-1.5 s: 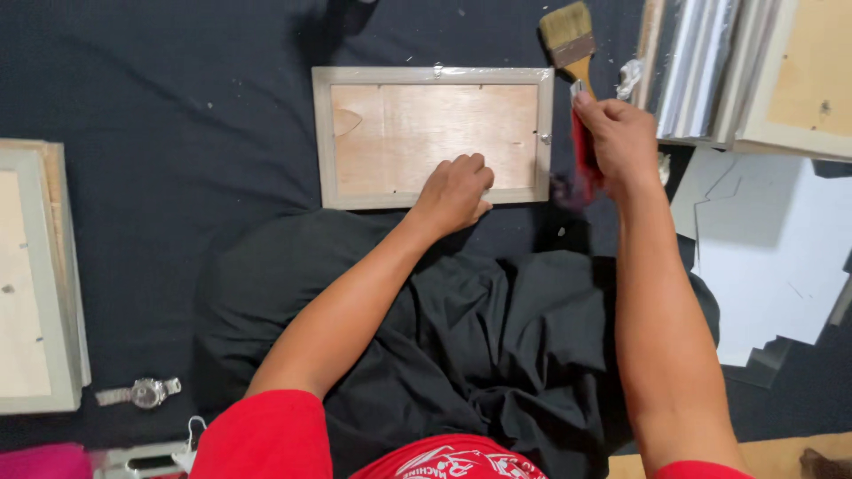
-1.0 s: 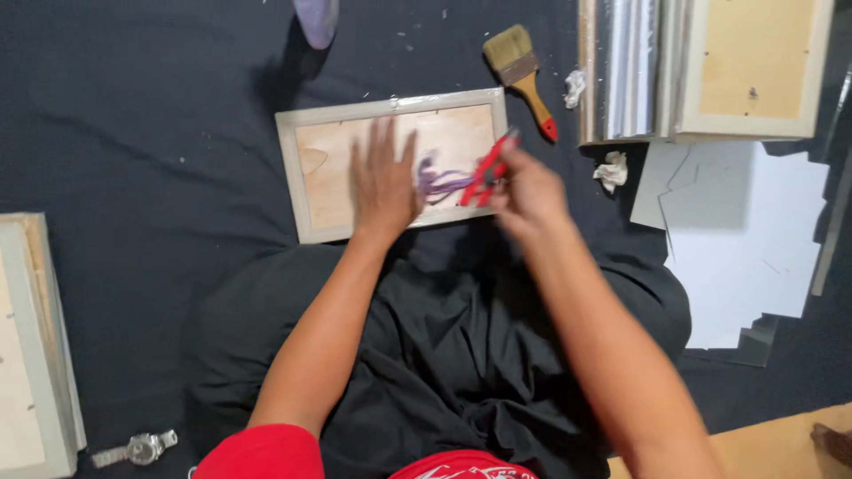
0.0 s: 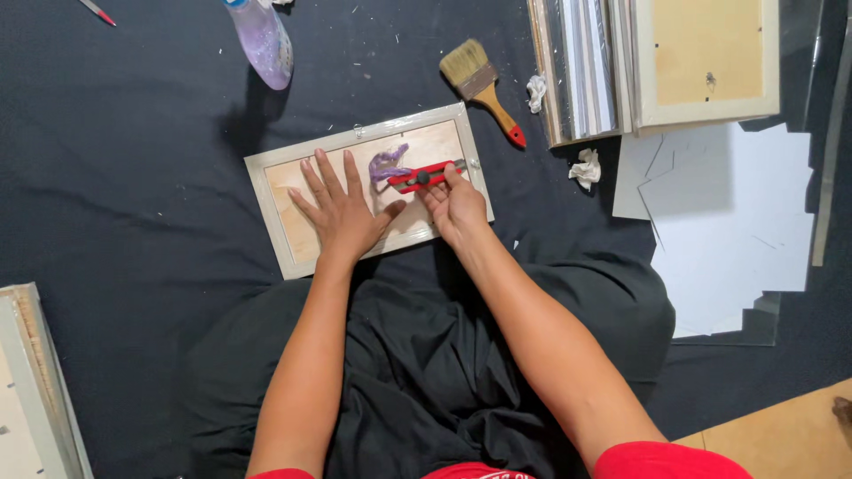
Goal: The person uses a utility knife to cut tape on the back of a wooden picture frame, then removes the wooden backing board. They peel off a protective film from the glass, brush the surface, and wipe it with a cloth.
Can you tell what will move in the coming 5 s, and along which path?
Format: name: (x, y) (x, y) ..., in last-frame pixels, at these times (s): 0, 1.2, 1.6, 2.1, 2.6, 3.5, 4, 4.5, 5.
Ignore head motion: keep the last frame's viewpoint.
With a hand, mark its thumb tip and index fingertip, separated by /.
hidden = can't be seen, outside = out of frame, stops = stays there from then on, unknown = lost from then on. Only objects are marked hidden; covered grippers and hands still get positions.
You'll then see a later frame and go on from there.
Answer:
red utility knife with purple cord: (425, 177) (426, 180) (422, 173) (422, 160) (444, 166) (435, 172) (419, 153) (460, 164) (474, 218)
left hand: (404, 207)/(346, 153) (405, 207)/(349, 154) (402, 212)/(349, 153) (409, 207)/(349, 154) (409, 205)/(349, 153) (273, 195)/(255, 203) (284, 211)/(263, 218) (286, 214)/(259, 223) (279, 204)/(256, 216)
right hand: (449, 163)/(438, 170) (454, 167)/(442, 173) (451, 162)/(442, 169) (450, 159)/(439, 164) (462, 161)/(449, 163) (466, 166)/(487, 165) (465, 168)/(484, 160) (476, 160)/(516, 155) (467, 182)/(473, 177)

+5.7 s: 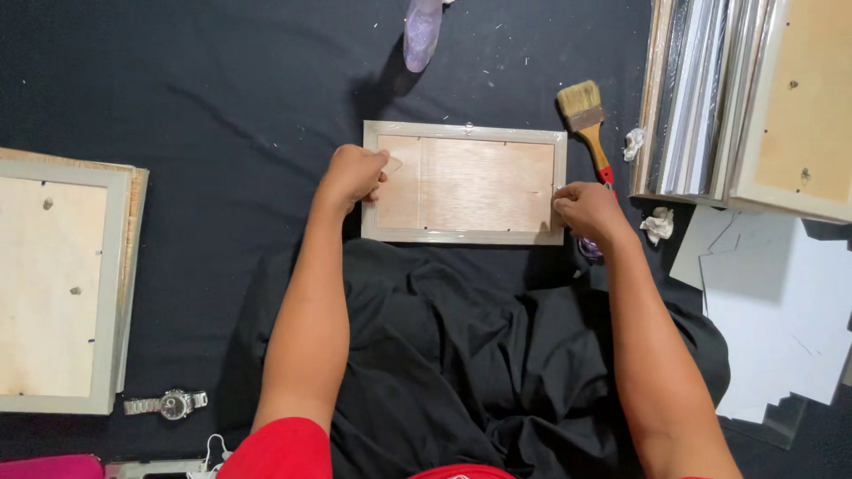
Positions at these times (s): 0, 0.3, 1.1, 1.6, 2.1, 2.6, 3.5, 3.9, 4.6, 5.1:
left hand: (384, 155)/(385, 173) (374, 163)/(374, 169) (381, 159)/(383, 158) (378, 159)/(380, 157) (378, 154)/(383, 157) (383, 156)/(379, 145) (387, 159)/(379, 154) (385, 162)/(383, 154) stops
right hand: (558, 206)/(556, 200) (563, 205)/(555, 200) (563, 196)/(554, 191) (518, 182)/(532, 151) (412, 157)/(399, 141) (408, 152)/(396, 140) (554, 197)/(553, 170) (457, 173)/(458, 139) (410, 158)/(393, 137) (421, 153)/(392, 141)

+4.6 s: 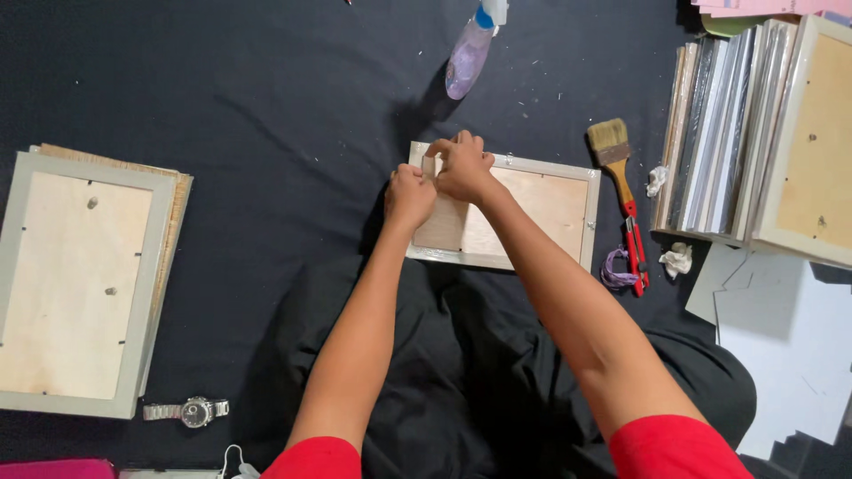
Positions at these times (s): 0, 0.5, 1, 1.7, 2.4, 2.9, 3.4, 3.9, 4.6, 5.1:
right hand: (444, 179)/(428, 159) (457, 176)/(429, 163) (440, 176)/(429, 159) (457, 170)/(454, 143) (461, 266)/(463, 256) (578, 240)/(606, 233) (572, 248)/(594, 243) (541, 273)/(546, 263) (572, 252)/(595, 247) (575, 253)/(594, 250)

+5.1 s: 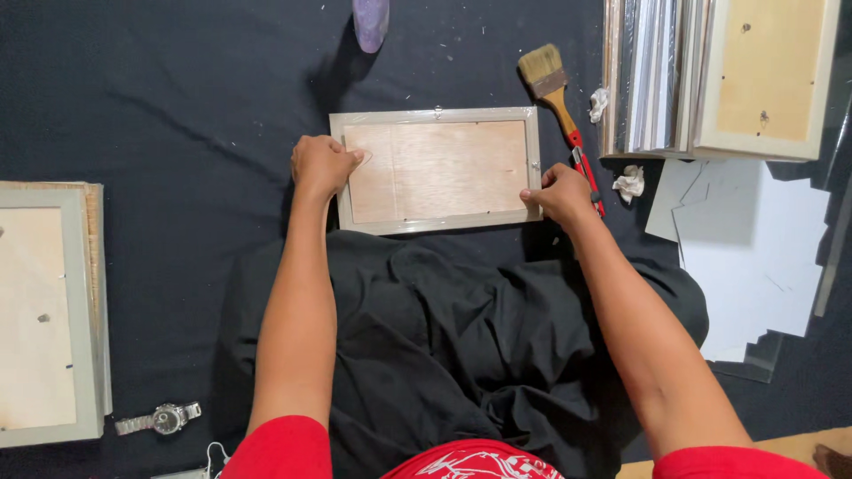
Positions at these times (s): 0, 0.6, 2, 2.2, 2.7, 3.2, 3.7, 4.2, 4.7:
right hand: (524, 195)/(543, 189) (522, 194)/(543, 186) (492, 231)/(492, 209) (491, 225)/(491, 213) (489, 224)/(489, 212) (499, 227)/(515, 200) (497, 229)/(512, 197) (488, 171)/(501, 141) (478, 177)/(486, 123)

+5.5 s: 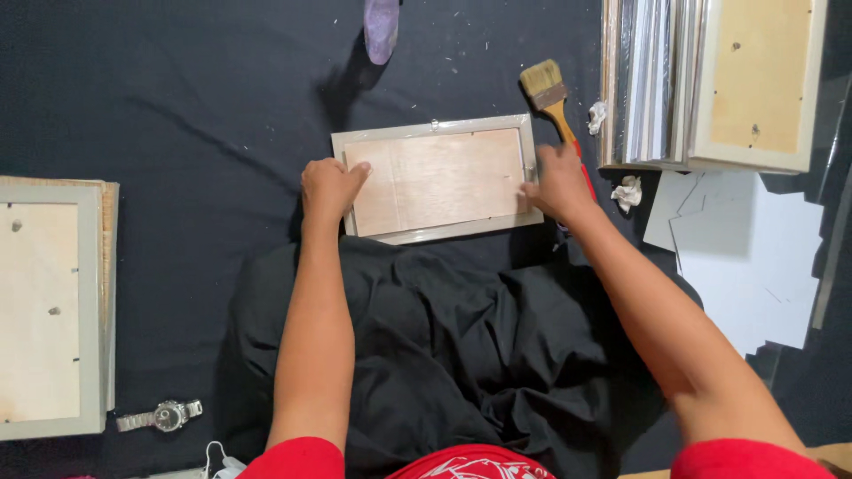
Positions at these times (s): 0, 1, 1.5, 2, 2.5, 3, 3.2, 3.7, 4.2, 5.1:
plywood backing board: (435, 181) (436, 176) (439, 173) (438, 173) (436, 176) (421, 177) (419, 178) (420, 176) (418, 176) (236, 117)
left hand: (363, 165)/(349, 178) (362, 181)/(356, 188) (363, 178)/(351, 178) (361, 179)/(349, 179) (363, 189)/(351, 191) (349, 191)/(336, 191) (346, 189)/(333, 189) (356, 176)/(335, 187) (346, 182)/(334, 185) (168, 159)/(165, 166)
right hand: (522, 187)/(539, 149) (522, 202)/(529, 188) (491, 232)/(493, 219) (493, 233)/(496, 217) (498, 233)/(529, 196) (499, 234)/(530, 196) (497, 235)/(528, 197) (496, 233)/(530, 193) stops

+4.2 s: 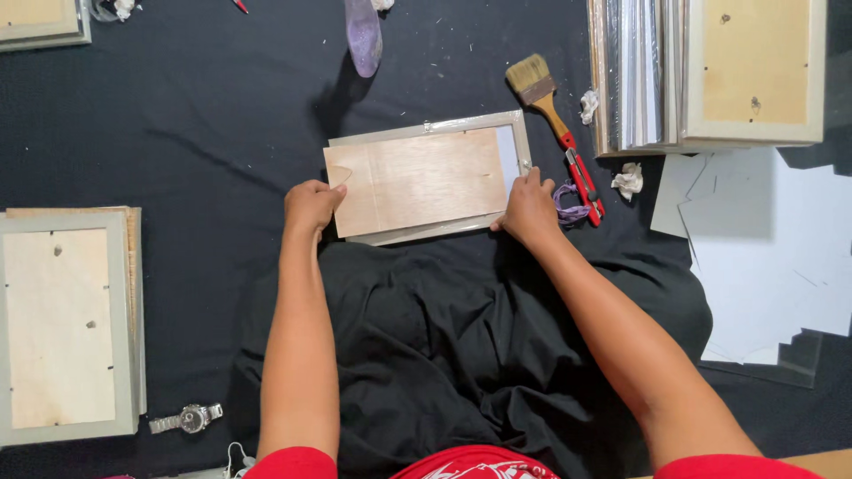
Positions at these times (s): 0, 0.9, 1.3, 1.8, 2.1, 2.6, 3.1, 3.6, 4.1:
plywood backing board: (417, 181) (244, 140) (256, 139) stops
left hand: (343, 192)/(333, 196) (182, 183)/(182, 190) (199, 190)/(195, 196) (356, 160)/(312, 142) (441, 200)/(397, 145) (383, 174)/(335, 119) (393, 183)/(359, 147) (381, 168)/(373, 177) (384, 165)/(374, 177)
right hand: (492, 232)/(524, 184) (495, 230)/(524, 182) (494, 225)/(524, 179) (467, 183)/(513, 151) (451, 204)/(478, 149) (453, 197)/(462, 140) (463, 186)/(463, 150) (445, 190)/(448, 163) (450, 190)/(453, 165)

